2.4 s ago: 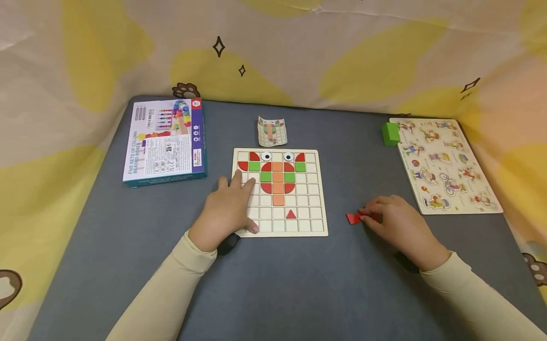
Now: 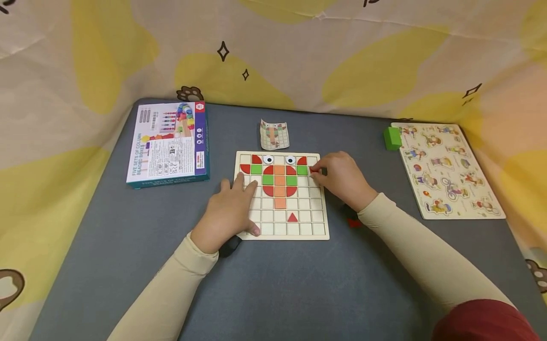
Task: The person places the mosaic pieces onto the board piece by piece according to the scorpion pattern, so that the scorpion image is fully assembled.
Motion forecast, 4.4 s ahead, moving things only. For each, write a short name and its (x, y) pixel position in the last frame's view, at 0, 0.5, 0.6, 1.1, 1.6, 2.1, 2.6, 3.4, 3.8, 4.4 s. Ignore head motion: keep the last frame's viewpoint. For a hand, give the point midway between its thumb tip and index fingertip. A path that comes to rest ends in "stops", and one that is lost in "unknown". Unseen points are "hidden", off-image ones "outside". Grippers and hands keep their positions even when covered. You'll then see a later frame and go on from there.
red triangle mosaic piece: hidden hidden hidden (362, 201) (359, 200) (328, 214) (294, 229) stops
right hand: (310, 173) (310, 173) (310, 172) (354, 192) (358, 205) (316, 225) (293, 231) (326, 217) (349, 233) (347, 216)

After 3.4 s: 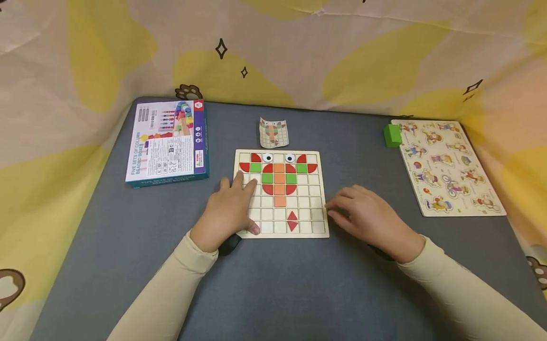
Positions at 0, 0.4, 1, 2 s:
red quarter-circle mosaic piece: (353, 220) (353, 220) (348, 215) (343, 210)
right hand: (325, 215) (349, 231) (347, 215) (340, 213)

